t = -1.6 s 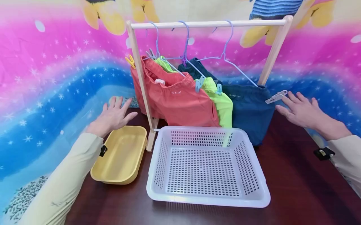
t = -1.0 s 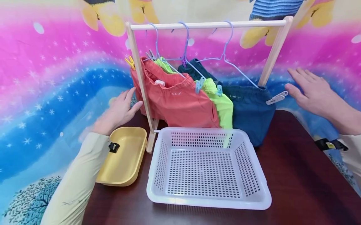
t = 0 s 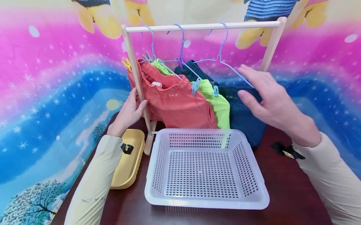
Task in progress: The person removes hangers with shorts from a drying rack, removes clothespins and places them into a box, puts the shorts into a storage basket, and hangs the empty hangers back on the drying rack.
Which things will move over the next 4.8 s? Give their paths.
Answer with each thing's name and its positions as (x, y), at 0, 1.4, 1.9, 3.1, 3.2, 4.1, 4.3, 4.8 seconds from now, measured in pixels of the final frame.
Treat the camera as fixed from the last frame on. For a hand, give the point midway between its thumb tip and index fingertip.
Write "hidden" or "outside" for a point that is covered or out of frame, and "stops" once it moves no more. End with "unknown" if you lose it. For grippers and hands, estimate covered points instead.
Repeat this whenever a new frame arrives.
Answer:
coral red shorts: (173, 103) (173, 103) (173, 103) (175, 103) (175, 104) (180, 99) (183, 96) (187, 96)
light blue wire hanger: (155, 59) (155, 59) (155, 59) (158, 58) (158, 59) (172, 47) (176, 44) (188, 43)
yellow clothespin: (127, 65) (127, 65) (127, 65) (128, 66) (128, 67) (136, 56) (136, 51) (138, 46)
light blue clothespin: (196, 87) (196, 87) (196, 87) (198, 89) (198, 89) (218, 80) (226, 81) (243, 85)
right hand: (240, 83) (198, 96) (199, 96) (199, 100) (199, 100) (218, 90) (224, 91) (238, 93)

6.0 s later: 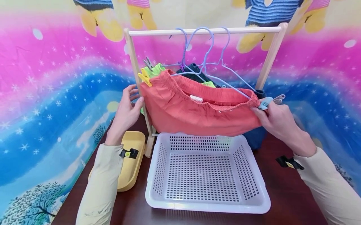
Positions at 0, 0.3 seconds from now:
light blue wire hanger: (203, 69) (203, 76)
yellow clothespin: (145, 77) (146, 86)

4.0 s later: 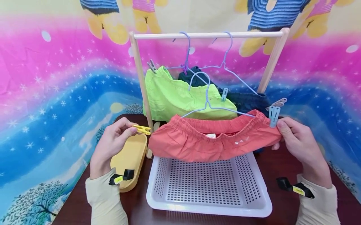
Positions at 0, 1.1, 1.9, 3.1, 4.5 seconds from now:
yellow clothespin: (142, 130) (135, 122) (133, 142) (131, 151) (131, 151)
left hand: (137, 130) (131, 122) (131, 143) (137, 127) (219, 121)

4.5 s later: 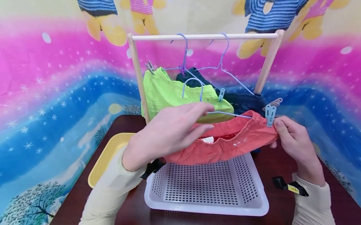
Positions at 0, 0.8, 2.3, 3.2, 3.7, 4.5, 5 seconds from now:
coral red shorts: (213, 148) (219, 151) (228, 152) (231, 151) (224, 151) (220, 153) (215, 153)
light blue wire hanger: (201, 100) (199, 109) (195, 117) (196, 117) (197, 116) (196, 94) (196, 95)
light blue clothespin: (270, 116) (268, 117) (268, 123) (270, 123) (269, 112) (240, 117) (210, 121)
left hand: (215, 121) (267, 113) (277, 116) (277, 117) (277, 106) (246, 112) (210, 120)

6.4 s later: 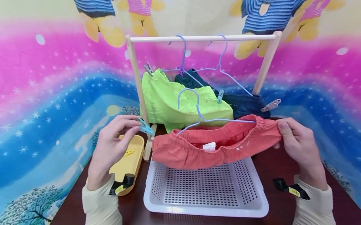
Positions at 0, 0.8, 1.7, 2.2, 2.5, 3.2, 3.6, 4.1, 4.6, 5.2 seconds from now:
light blue clothespin: (146, 128) (130, 132) (135, 147) (131, 155) (129, 157) (125, 166) stops
left hand: (141, 130) (125, 134) (134, 145) (131, 153) (128, 156) (134, 143) (142, 140) (161, 143) (170, 145) (179, 141)

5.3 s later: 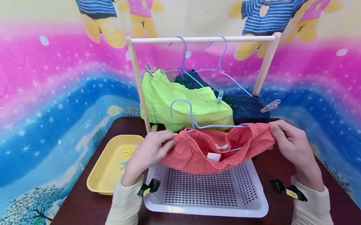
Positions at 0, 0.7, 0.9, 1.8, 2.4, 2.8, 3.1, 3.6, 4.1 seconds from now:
coral red shorts: (214, 152) (214, 153) (214, 152) (217, 144) (218, 154) (222, 157) stops
light blue wire hanger: (193, 124) (193, 133) (193, 131) (177, 124) (192, 131) (199, 134) (199, 134) (202, 135) (216, 129)
left hand: (181, 142) (182, 143) (182, 142) (171, 140) (183, 146) (188, 147) stops
right hand: (271, 127) (267, 131) (270, 130) (281, 129) (273, 143) (281, 134) (283, 136) (277, 146) (299, 139)

